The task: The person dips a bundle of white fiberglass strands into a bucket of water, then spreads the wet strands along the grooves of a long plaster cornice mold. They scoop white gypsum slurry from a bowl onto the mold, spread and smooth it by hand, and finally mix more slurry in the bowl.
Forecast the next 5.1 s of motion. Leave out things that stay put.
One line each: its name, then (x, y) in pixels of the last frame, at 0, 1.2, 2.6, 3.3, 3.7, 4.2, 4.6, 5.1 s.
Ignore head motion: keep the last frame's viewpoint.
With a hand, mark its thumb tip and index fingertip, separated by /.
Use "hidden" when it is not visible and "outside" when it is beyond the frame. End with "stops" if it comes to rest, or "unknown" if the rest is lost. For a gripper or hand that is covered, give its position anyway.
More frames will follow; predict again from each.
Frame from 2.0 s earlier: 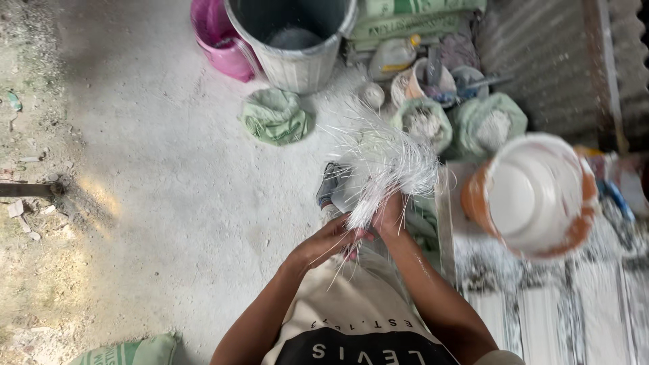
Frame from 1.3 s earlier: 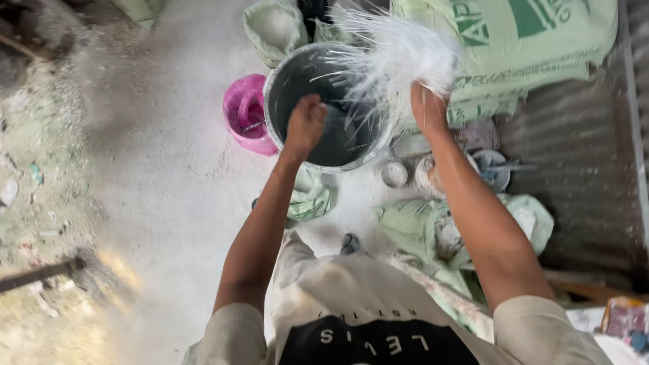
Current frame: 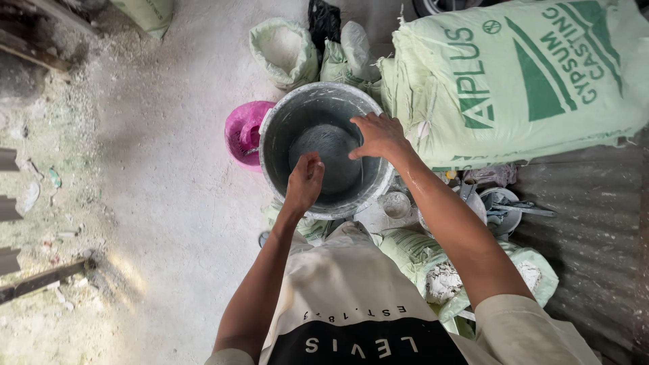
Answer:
left hand: (320, 164)/(314, 155) outside outside outside outside outside outside outside
right hand: (353, 156)/(353, 118) outside outside outside outside outside outside outside

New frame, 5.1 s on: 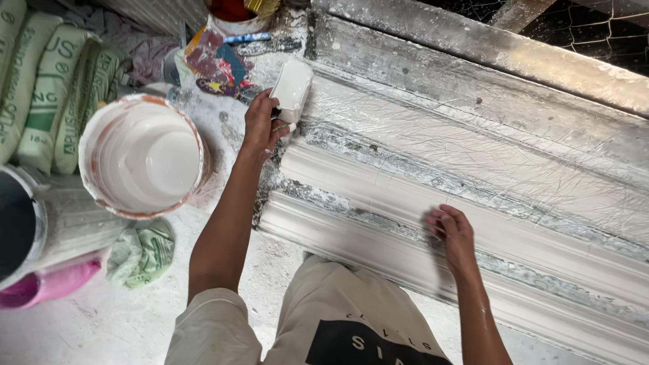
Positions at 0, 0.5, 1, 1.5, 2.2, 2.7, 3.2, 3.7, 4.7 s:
small rectangular plaster scoop: (291, 88) (290, 88) (324, 95) (465, 139) outside outside outside outside outside
left hand: (274, 99)/(275, 88) (278, 88)/(278, 78) (311, 93)/(309, 77) (443, 131)/(446, 114) outside outside outside outside outside
right hand: (445, 215)/(441, 207) (433, 209)/(429, 201) (456, 224)/(453, 215) (537, 272)/(533, 261) outside outside outside outside outside

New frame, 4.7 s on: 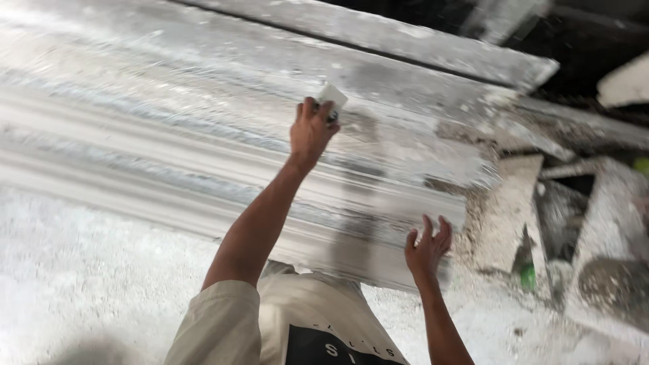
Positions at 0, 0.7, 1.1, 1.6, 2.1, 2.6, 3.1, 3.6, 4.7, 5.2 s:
small rectangular plaster scoop: (330, 100) (44, 72) outside outside outside outside outside outside hidden hidden
left hand: (338, 127)/(332, 103) (60, 78)/(59, 68) outside outside outside outside outside outside outside (96, 171)/(69, 164)
right hand: (413, 230)/(425, 216) (165, 150)/(164, 136) (107, 119)/(108, 108) outside outside outside outside outside (72, 71)/(69, 51) (201, 97)/(195, 73)

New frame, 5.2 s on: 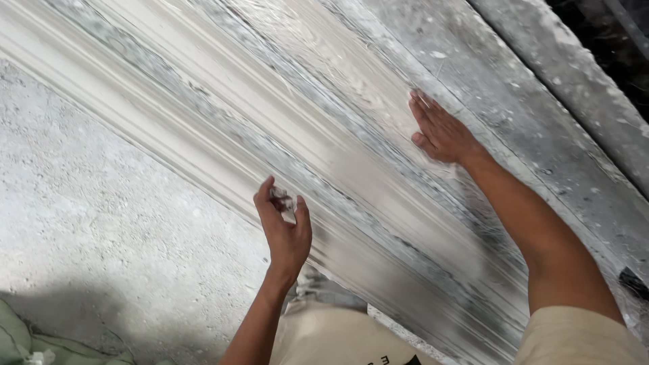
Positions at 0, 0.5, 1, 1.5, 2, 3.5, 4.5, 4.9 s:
left hand: (300, 199)/(270, 176) (419, 278)/(398, 261) (504, 336)/(491, 323) (535, 352)/(526, 341) (520, 356)/(509, 344) (175, 174)/(132, 156) outside outside
right hand: (412, 135)/(413, 100) (511, 220)/(508, 191) (590, 298)/(586, 269) (566, 298)/(577, 268) (571, 299)/(576, 274) (273, 37)/outside outside outside

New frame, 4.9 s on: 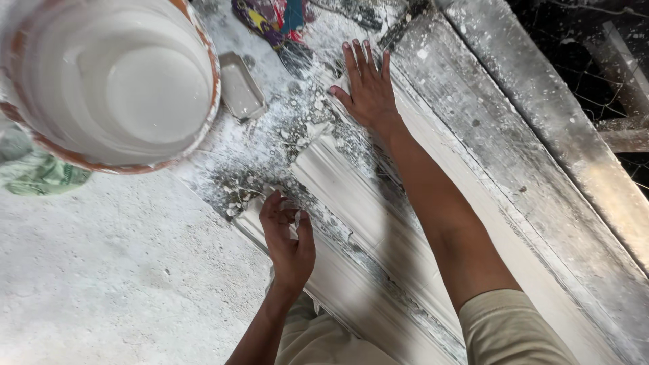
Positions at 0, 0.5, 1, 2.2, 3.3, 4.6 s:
left hand: (303, 216)/(280, 193) (336, 213)/(318, 186) (330, 149)/(318, 114) (343, 75)/(345, 80) (456, 183)/(478, 195) (604, 358)/outside
right hand: (332, 88)/(349, 47) (408, 170)/(418, 137) (334, 124)/(336, 89) (457, 157)/(436, 168) (460, 252)/(483, 245) outside

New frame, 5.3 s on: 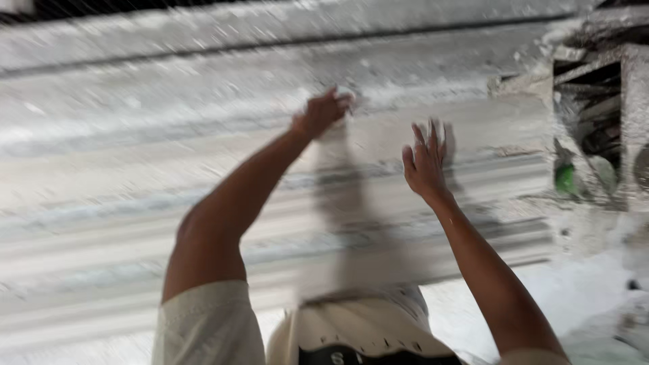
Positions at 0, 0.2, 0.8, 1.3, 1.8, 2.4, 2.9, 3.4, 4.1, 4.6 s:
left hand: (308, 117)/(350, 110) (336, 119)/(380, 114) (389, 112)/(413, 102) (438, 104)/(465, 101) (505, 109)/(537, 102) (508, 85)/(547, 70) (398, 190)/(401, 180) (459, 177)/(460, 157) (482, 110)/(465, 90) (523, 120)/(527, 102)
right hand: (405, 151)/(412, 141) (448, 152)/(452, 131) (522, 142)/(532, 123) (511, 130)/(519, 112) (527, 123)/(534, 106) (554, 80)/(545, 80) (475, 112)/(471, 109) (461, 139)/(454, 118) (494, 93)/(483, 88) (515, 103)/(501, 101)

